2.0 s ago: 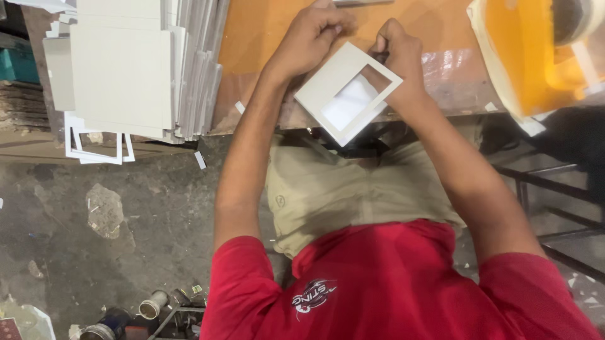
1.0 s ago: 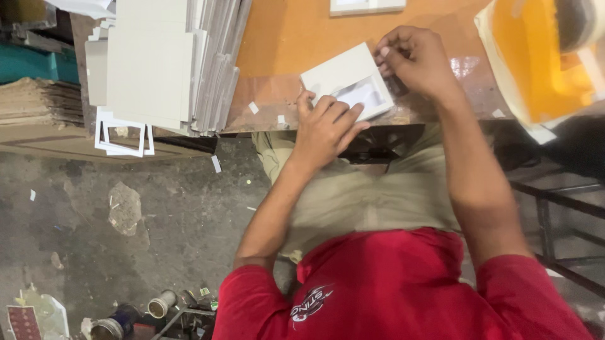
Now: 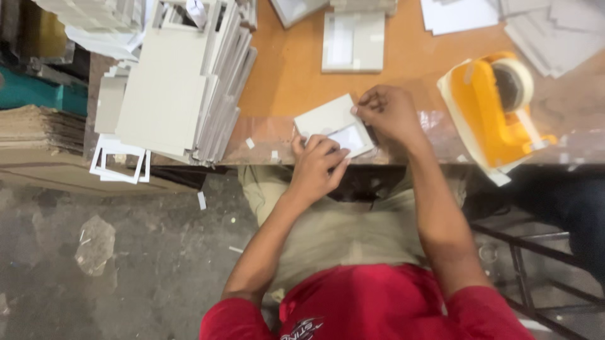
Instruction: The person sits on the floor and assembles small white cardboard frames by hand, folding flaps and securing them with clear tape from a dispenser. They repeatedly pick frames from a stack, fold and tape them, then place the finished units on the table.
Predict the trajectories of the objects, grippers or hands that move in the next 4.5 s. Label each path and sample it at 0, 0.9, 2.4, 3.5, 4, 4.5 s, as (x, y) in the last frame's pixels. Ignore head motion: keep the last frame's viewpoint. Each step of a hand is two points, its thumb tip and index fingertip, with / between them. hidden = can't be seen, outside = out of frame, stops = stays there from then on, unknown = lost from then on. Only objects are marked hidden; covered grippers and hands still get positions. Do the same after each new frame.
white cardboard box frame with window: (334, 130) (343, 142) (340, 136) stops
left hand: (347, 162)/(348, 155) (347, 176)/(348, 168) (348, 168)/(347, 160) stops
right hand: (356, 111)/(365, 105) (367, 101)/(371, 100) (366, 101)/(370, 103) (365, 101)/(369, 103) (368, 117)/(373, 116) (556, 153)/(553, 151)

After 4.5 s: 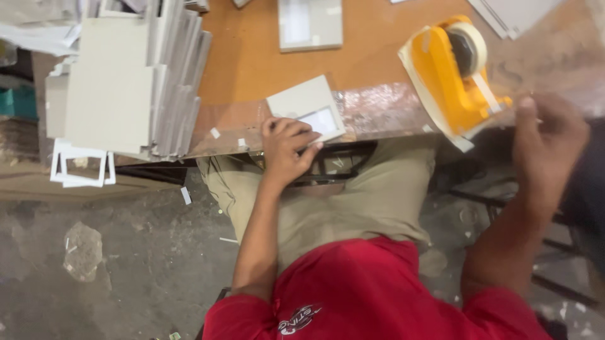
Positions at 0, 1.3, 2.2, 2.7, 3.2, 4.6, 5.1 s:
white cardboard box frame with window: (305, 111) (311, 109) (316, 101) (314, 100) (316, 98) (320, 100) (333, 132)
small strip of tape: hidden (520, 122) (343, 129) (334, 129) (337, 130) (335, 136) (341, 152)
left hand: (320, 145)/(317, 137) (326, 140)/(324, 133) (325, 138)/(322, 129) (325, 138)/(322, 130) (328, 131)/(328, 123) (322, 144)/(313, 71) (336, 182)/(324, 115)
right hand: (528, 100)/(525, 99) (523, 136)/(534, 129) (345, 126)/(368, 106) (335, 127)/(360, 109) (338, 126)/(359, 110) (339, 133)/(364, 117) (355, 165)/(357, 145)

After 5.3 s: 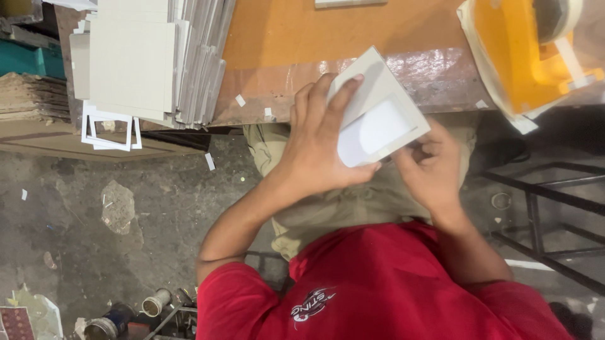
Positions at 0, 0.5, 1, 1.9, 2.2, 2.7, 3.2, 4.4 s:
white cardboard box frame with window: (374, 110) (378, 121) (331, 82) (326, 69) (324, 72) (319, 63) (314, 65) (310, 69)
small strip of tape: (374, 132) (380, 153) hidden hidden hidden hidden hidden hidden
small strip of tape: hidden hidden hidden (587, 97) (503, 112) (389, 132) (339, 101) (340, 94)
left hand: (369, 169)/(354, 79) (373, 169)/(353, 80) (322, 131)/(338, 47) (292, 75)/(267, 43) (288, 74)/(275, 51) (327, 105)/(318, 92) (326, 105)/(325, 96) (332, 106)/(333, 85)
right hand: (394, 143)/(399, 121) (377, 150)/(383, 119) (562, 93)/(575, 83) (592, 113)/(597, 101) outside (392, 135)/(421, 97) (341, 97)/(367, 74) (341, 93)/(361, 77)

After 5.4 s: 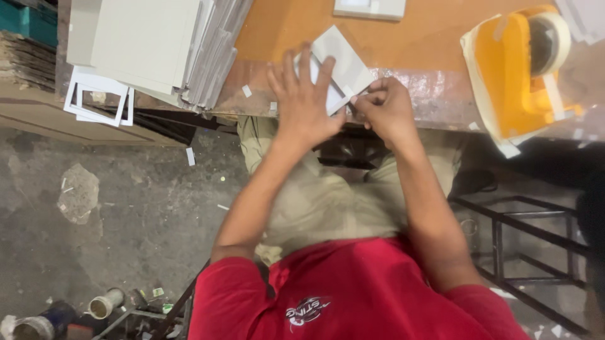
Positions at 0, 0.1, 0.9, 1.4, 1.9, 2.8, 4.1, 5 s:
white cardboard box frame with window: (330, 71) (331, 74) (347, 72) (371, 90) (316, 49) (323, 60) (321, 56) (337, 57)
small strip of tape: (351, 95) (351, 99) (367, 110) (381, 123) (366, 99) (346, 65) (345, 60) (322, 34)
left hand: (338, 110)/(328, 61) (340, 112)/(325, 41) (354, 116)/(359, 62) (371, 143)/(336, 57) (340, 85)/(296, 31) (310, 59)/(289, 47) (299, 67)/(287, 51) (328, 112)/(320, 80)
right hand: (357, 100)/(371, 90) (354, 100)/(367, 93) (370, 115)/(378, 101) (385, 121)/(394, 101) (569, 105)/(581, 90) (580, 145)/(563, 148) (582, 180)/(580, 184) (414, 145)/(436, 120)

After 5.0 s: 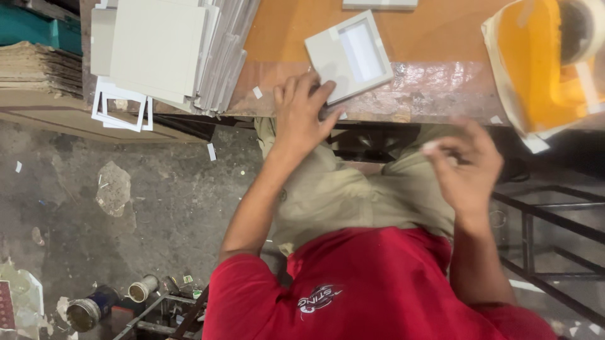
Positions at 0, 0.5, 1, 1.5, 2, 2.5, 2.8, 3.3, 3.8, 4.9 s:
white cardboard box frame with window: (349, 58) (358, 58) (358, 56) (359, 56) (360, 56) (360, 57) (361, 55) (358, 53) (357, 51) (355, 56)
small strip of tape: (429, 147) (382, 102) (370, 92) stops
left hand: (340, 114)/(331, 82) (354, 102)/(349, 30) (357, 98)/(346, 43) (357, 99)/(345, 47) (357, 99)/(345, 47) (357, 100)/(344, 51) (358, 99)/(345, 51) (357, 96)/(346, 50) (366, 94)/(368, 84) (364, 92)/(361, 89)
right hand: (428, 148)/(451, 122) (383, 102)/(407, 68) (373, 86)/(403, 64) (373, 84)/(403, 64) (371, 85)/(400, 65) (371, 86)/(403, 66) (371, 83)/(400, 67) (372, 84)/(398, 72) (375, 85)/(398, 74) (379, 92)/(397, 73)

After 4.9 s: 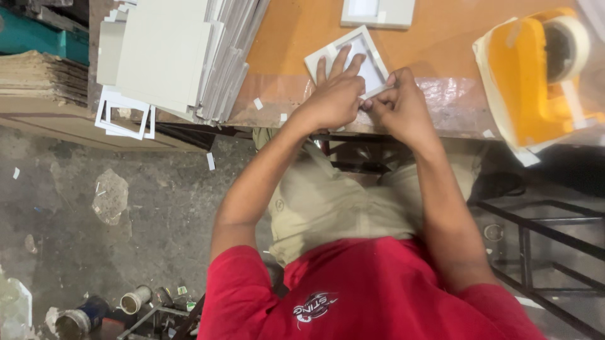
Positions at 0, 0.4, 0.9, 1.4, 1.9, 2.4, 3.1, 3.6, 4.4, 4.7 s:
white cardboard box frame with window: (348, 69) (349, 69) (347, 69) (349, 70) (346, 71) (344, 75) (352, 109) (381, 150) hidden hidden
small strip of tape: (364, 102) (365, 104) (364, 102) (364, 103) (362, 104) (364, 111) (378, 147) hidden hidden hidden
left hand: (357, 103)/(354, 100) (360, 105)/(355, 101) (351, 114)/(344, 36) (349, 110)/(346, 50) (349, 110)/(343, 51) (350, 118)/(338, 60) (364, 152)/(348, 106) (378, 185)/(360, 121) outside unknown
right hand: (372, 103)/(389, 84) (371, 102)/(389, 83) (366, 99)/(386, 83) (366, 100)/(386, 84) (366, 99)/(387, 88) (366, 111)/(373, 98) (377, 145)/(374, 132) (389, 160)/(390, 138) (346, 170)/(348, 168) (353, 156)/(356, 149)

